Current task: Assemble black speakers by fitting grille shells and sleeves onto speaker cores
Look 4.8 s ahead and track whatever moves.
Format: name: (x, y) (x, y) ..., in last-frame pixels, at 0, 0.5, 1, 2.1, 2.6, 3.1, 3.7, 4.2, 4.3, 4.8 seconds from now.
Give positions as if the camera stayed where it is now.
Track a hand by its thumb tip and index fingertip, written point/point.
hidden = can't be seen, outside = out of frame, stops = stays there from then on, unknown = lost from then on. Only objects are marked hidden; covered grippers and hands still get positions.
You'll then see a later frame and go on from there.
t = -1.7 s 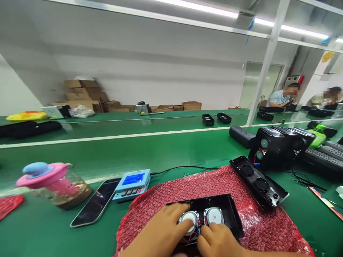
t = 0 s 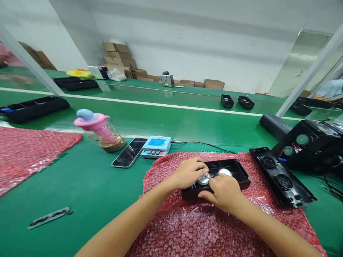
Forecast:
left hand: (205, 170)/(208, 173) (199, 185)/(207, 169) (200, 186)/(208, 173) (196, 178)/(204, 175) (190, 181)/(196, 186) (203, 184)/(201, 185) (196, 184)/(197, 187) (193, 190)/(194, 194) stops
right hand: (198, 194)/(211, 186) (206, 199)/(213, 197) (205, 197)/(213, 198) (212, 195)/(214, 195) (211, 196)/(214, 197) stops

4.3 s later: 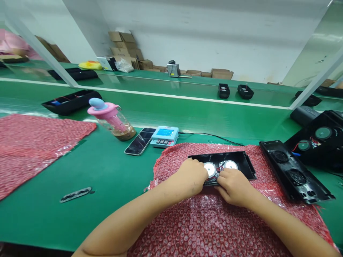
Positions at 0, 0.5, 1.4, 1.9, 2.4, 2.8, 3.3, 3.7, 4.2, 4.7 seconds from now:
black speaker housing with two drivers: (222, 168) (221, 169) (219, 167) (220, 171) (213, 179) (218, 182) (220, 187) (221, 183) (220, 183) (218, 184)
black patterned speaker shell: (293, 171) (293, 171) (293, 171) (282, 167) (257, 127) (228, 161) (224, 167) (221, 167) (220, 166) (217, 168)
left hand: (201, 180)/(203, 183) (201, 181)/(201, 183) (213, 185)/(224, 161) (220, 192)/(224, 154) (217, 187)/(205, 126) (198, 191)/(209, 148) (194, 193)/(209, 158) (192, 193)/(207, 155) (192, 195)/(208, 152) (183, 192)/(208, 154)
right hand: (217, 186)/(220, 188) (216, 186)/(219, 187) (237, 164)/(233, 156) (284, 158)/(282, 162) (261, 143)/(253, 136) (255, 159)/(244, 172) (259, 161)/(257, 172) (247, 154)/(244, 148) (245, 153)/(242, 148) (247, 156)/(243, 150)

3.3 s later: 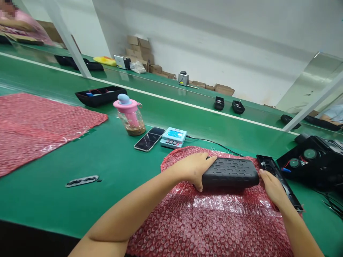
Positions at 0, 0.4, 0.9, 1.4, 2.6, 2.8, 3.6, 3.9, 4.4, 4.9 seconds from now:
black speaker housing with two drivers: (225, 187) (225, 185) (224, 185) (222, 186) (224, 188) (226, 184) (218, 165) (220, 164) stops
black patterned speaker shell: (228, 171) (227, 170) (225, 169) (223, 171) (225, 173) (226, 170) (219, 174) (222, 173) stops
left hand: (201, 191)/(216, 161) (200, 190)/(214, 159) (200, 192)/(215, 156) (193, 188)/(215, 158) (195, 192)/(215, 160) (195, 190)/(213, 159) (216, 170)/(210, 154) (217, 173)/(217, 151) (216, 176)/(220, 155) (216, 175)/(218, 156)
right hand: (258, 169)/(255, 181) (249, 162)/(245, 158) (247, 161)/(243, 158) (248, 164)/(244, 159) (246, 160)/(243, 153) (249, 140)/(246, 130) (224, 176)/(224, 151) (230, 173)/(224, 151) (232, 177)/(228, 156) (233, 175)/(229, 161)

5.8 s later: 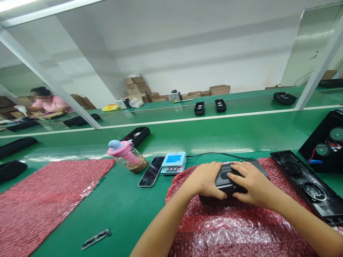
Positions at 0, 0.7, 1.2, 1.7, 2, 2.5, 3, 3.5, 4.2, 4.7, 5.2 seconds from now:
right hand: (237, 190)/(229, 178) (234, 196)/(225, 179) (237, 197)/(224, 177) (237, 197)/(224, 176) (237, 196)/(223, 176) (237, 197)/(223, 176) (237, 197)/(224, 176) (236, 197)/(224, 176) stops

